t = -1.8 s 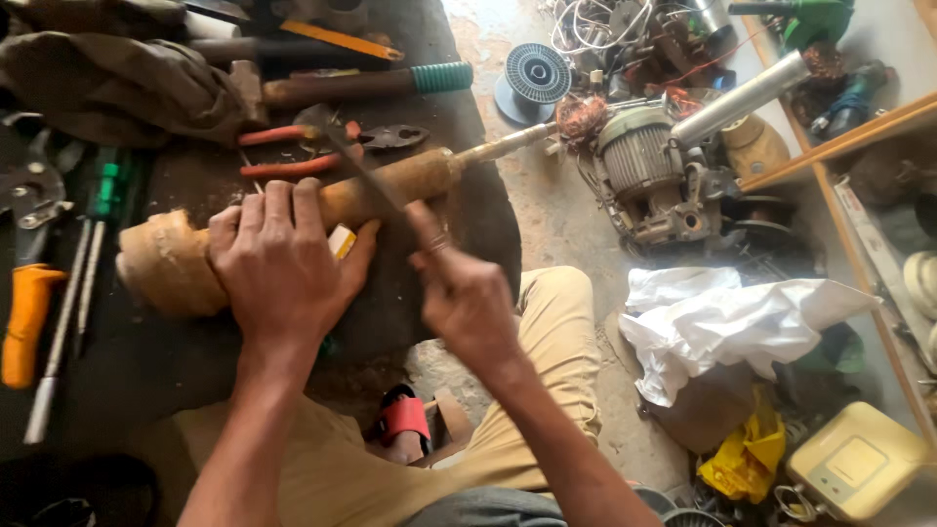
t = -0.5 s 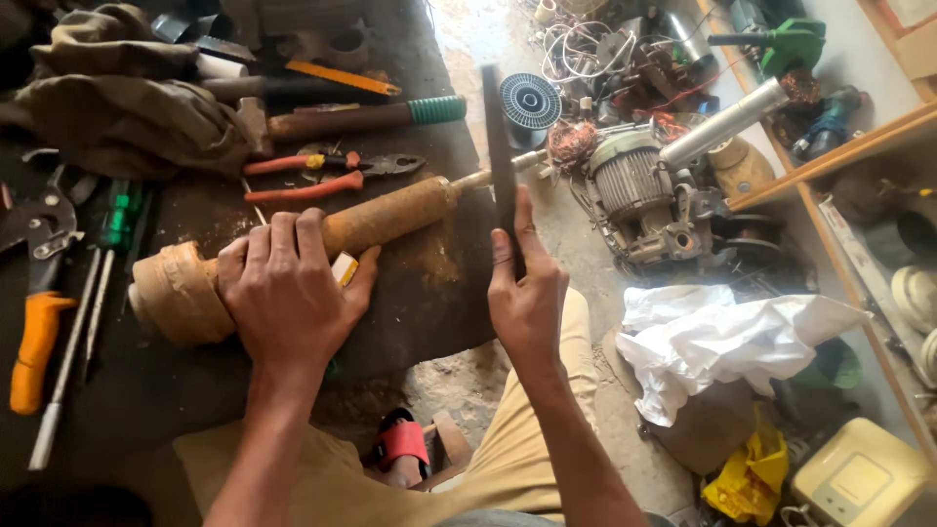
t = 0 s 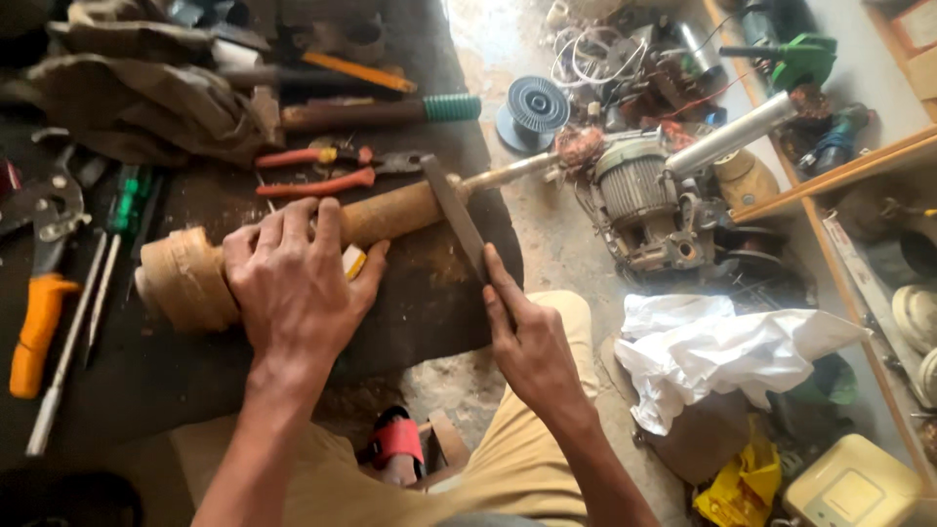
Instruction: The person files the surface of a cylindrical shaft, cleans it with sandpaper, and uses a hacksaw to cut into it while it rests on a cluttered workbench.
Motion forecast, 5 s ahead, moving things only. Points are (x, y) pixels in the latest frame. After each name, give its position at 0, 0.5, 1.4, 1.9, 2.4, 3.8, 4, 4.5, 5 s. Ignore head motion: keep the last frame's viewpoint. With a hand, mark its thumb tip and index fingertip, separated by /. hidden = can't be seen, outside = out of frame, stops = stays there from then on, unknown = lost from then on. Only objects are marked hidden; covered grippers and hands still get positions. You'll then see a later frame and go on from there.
rusty cylindrical shaft: (359, 222) (354, 228) (353, 226) (364, 225) (335, 202) stops
flat metal file: (457, 217) (367, 211) (435, 157) (463, 185) (458, 178) (300, 112) hidden hidden hidden
small orange matchbox: (353, 262) (356, 264) (351, 265) (359, 273) (260, 148) hidden (211, 198) stops
crumpled brown cloth: (143, 95) (143, 95) (143, 95) (143, 95) (143, 95) (143, 95) (143, 95) outside (163, 68)
left hand: (384, 245)/(331, 212) (382, 251)/(331, 210) (376, 253)/(325, 218) (371, 278)/(342, 252) (272, 163)/(231, 142) (240, 207)/(213, 186) (169, 125)/(54, 27) (159, 52)/outside outside
right hand: (487, 292)/(492, 240) (412, 287)/(408, 225) (468, 233)/(471, 186) (484, 263)/(493, 214) (477, 259)/(483, 212) (296, 100)/(298, 70) (298, 111)/(296, 93) (309, 108)/(313, 98) (294, 94)/(300, 75)

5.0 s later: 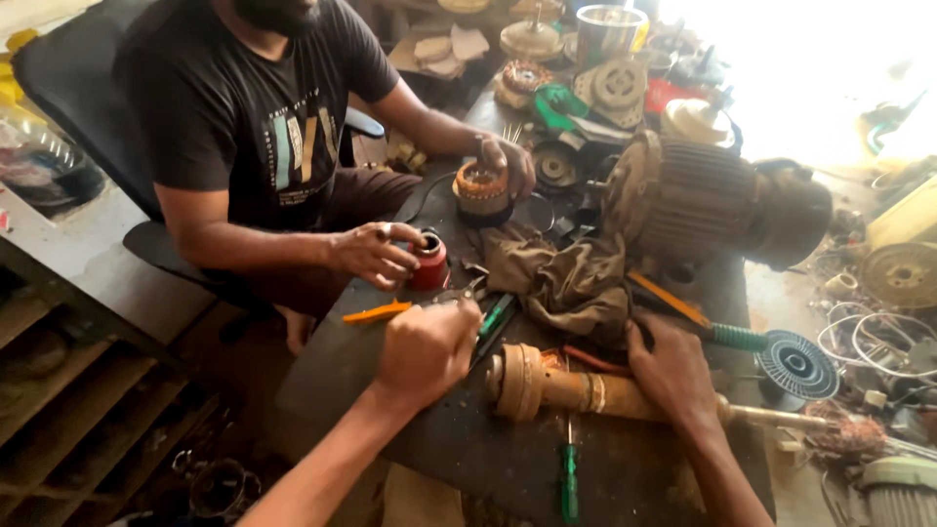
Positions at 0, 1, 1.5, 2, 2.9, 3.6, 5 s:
dark sandpaper piece: hidden hidden (493, 219) (733, 379) outside (745, 514) (655, 393)
left hand: (475, 323)/(470, 314) (433, 332)/(424, 340) (443, 331)/(432, 339) (431, 314)/(431, 321) (693, 518)/(676, 488) (679, 514)/(659, 479) (594, 428)/(579, 372)
right hand: (631, 322)/(633, 309) (460, 252)/(455, 235) (514, 232)/(503, 225) (756, 395)/(750, 388) outside (751, 516)/(768, 508) (665, 431)/(653, 399)

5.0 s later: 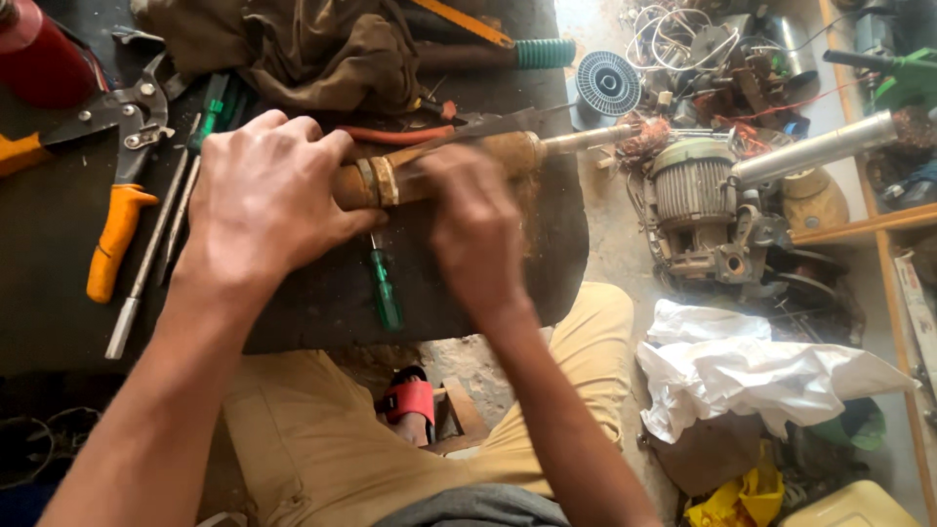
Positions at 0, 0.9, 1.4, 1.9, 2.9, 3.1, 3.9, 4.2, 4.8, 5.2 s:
dark sandpaper piece: (439, 152) (483, 157) (505, 160) (470, 174) (506, 173) (441, 183) (471, 155) (433, 160) (510, 165) (481, 180)
left hand: (377, 219)/(341, 149) (376, 219)/(334, 160) (375, 220)/(336, 150) (379, 232)/(338, 161) (383, 225)/(379, 152) (378, 217)/(383, 150) (377, 225)/(378, 157) (375, 223)/(376, 160) (370, 227)/(365, 159) (367, 229)/(363, 162)
right hand: (460, 197)/(438, 161) (503, 177)/(489, 148) (522, 188)/(507, 149) (459, 223)/(434, 192) (501, 198)/(486, 167) (446, 220)/(420, 202) (502, 184)/(476, 159) (448, 213)/(425, 199) (498, 202)/(480, 188) (493, 205)/(473, 191)

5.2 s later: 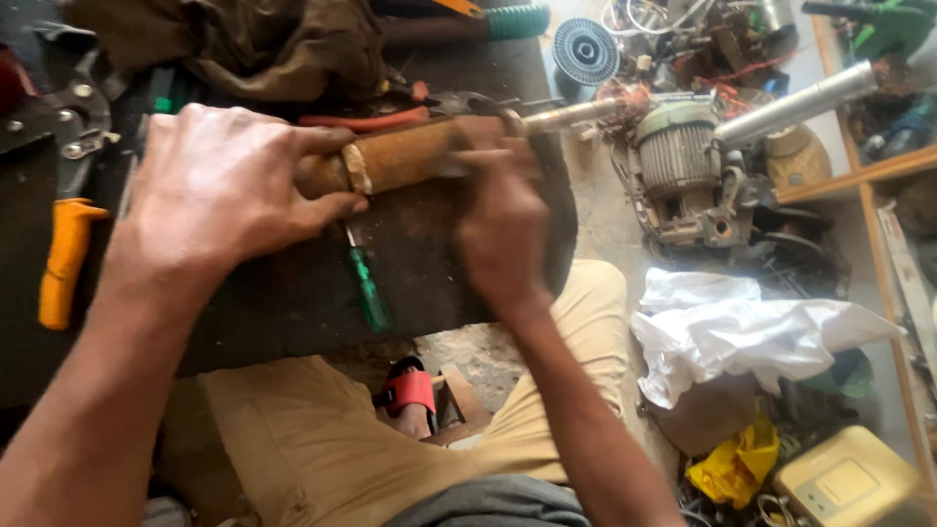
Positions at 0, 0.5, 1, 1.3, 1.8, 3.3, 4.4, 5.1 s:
dark sandpaper piece: (461, 146) (384, 149) (389, 157) (430, 174) (399, 152) (478, 126) (398, 154) (371, 149)
left hand: (343, 209)/(333, 136) (337, 210)/(331, 131) (344, 209)/(340, 134) (349, 210)/(339, 138) (347, 208)/(345, 145) (342, 224)/(311, 155) (349, 228)/(317, 161) (344, 206)/(330, 148)
right hand: (477, 173)/(455, 159) (416, 199)/(388, 191) (416, 208)/(392, 202) (457, 191)/(437, 166) (423, 204)/(403, 191) (472, 146)/(461, 128) (425, 164)/(412, 143) (397, 189)/(384, 169)

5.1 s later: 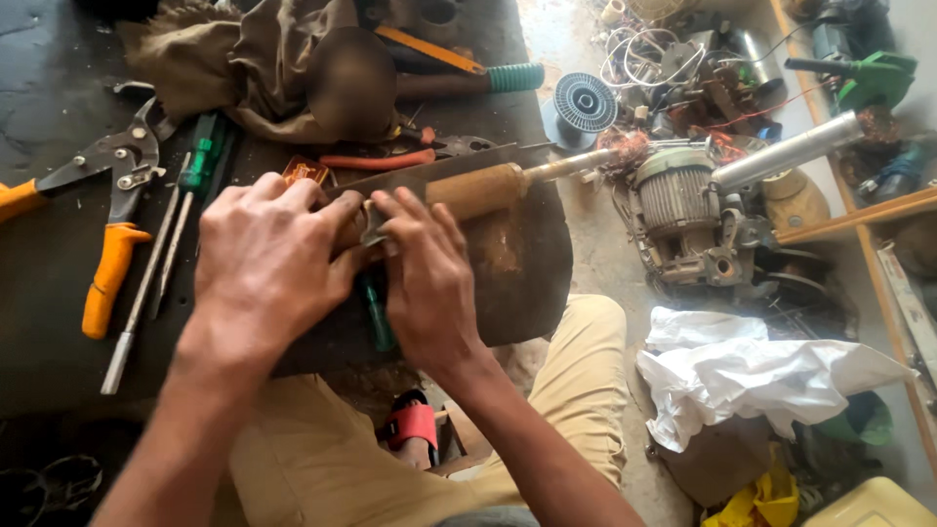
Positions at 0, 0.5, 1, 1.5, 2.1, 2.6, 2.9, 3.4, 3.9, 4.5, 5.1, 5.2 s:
rusty cylindrical shaft: (403, 209) (391, 209) (397, 206) (397, 204) (400, 212) (414, 241) (420, 240) (419, 245) (416, 243) (418, 247) (433, 252) (434, 254)
dark sandpaper piece: (389, 202) (417, 213) (485, 193) (469, 189) (390, 212) (482, 203) (407, 243) (470, 208) (500, 215) (415, 243) (473, 240) (518, 222)
left hand: (363, 251)/(353, 200) (361, 248)/(338, 191) (357, 245)/(328, 195) (356, 245)/(330, 192) (357, 264)/(343, 203) (386, 277)/(354, 239) (379, 296)/(352, 246) (310, 287)/(279, 253) (327, 305)/(299, 265) (334, 307)/(314, 282) (344, 321)/(316, 294) (345, 319)/(307, 283)
right hand: (411, 236)/(400, 220) (442, 234)/(425, 208) (507, 217)/(491, 198) (489, 216)/(470, 193) (420, 244)/(400, 233) (496, 231)/(478, 195) (442, 258)/(420, 243) (490, 229)/(475, 209) (516, 245)/(504, 216) (450, 266)/(431, 241) (502, 250)/(480, 226) (529, 238)/(512, 213)

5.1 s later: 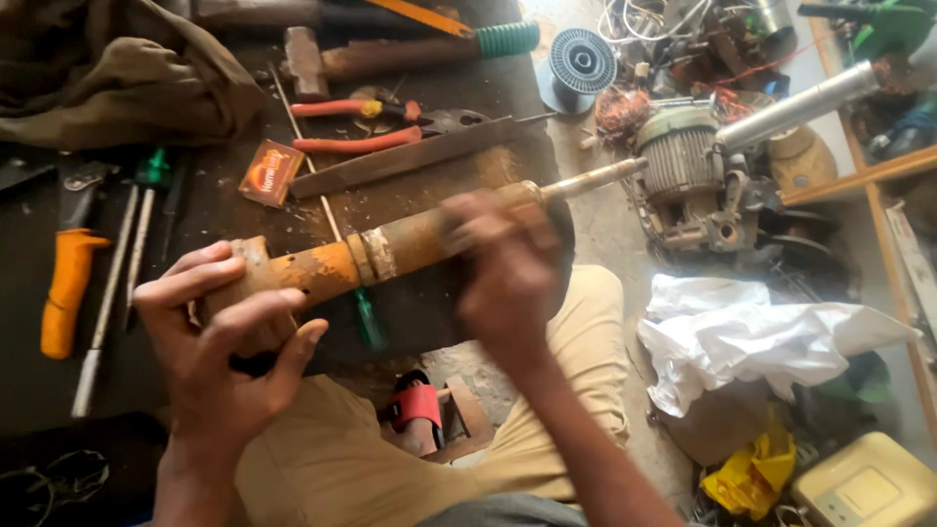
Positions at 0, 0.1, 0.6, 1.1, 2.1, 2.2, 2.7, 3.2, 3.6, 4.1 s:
rusty cylindrical shaft: (414, 242) (416, 244) (412, 246) (405, 254) (410, 249) (408, 244) (408, 242) (398, 249) stops
dark sandpaper piece: (458, 227) (507, 204) (486, 212) (425, 238) (435, 256) (511, 206) (482, 220) (412, 252) (411, 249) (386, 252)
left hand: (321, 322)/(286, 297) (323, 320)/(275, 286) (331, 322)/(277, 300) (327, 321)/(278, 303) (315, 312)/(267, 296) (313, 309)/(265, 292) (292, 293)/(254, 280) (278, 286)/(252, 273) (288, 288)/(253, 273) (314, 313)/(247, 283)
right hand: (491, 236)/(464, 212) (519, 221)/(500, 195) (501, 224)/(490, 208) (451, 258)/(427, 225) (468, 256)/(450, 258) (529, 227)/(513, 219) (491, 242)/(481, 235) (440, 272)/(430, 260) (439, 263)/(417, 251) (423, 272)/(403, 248)

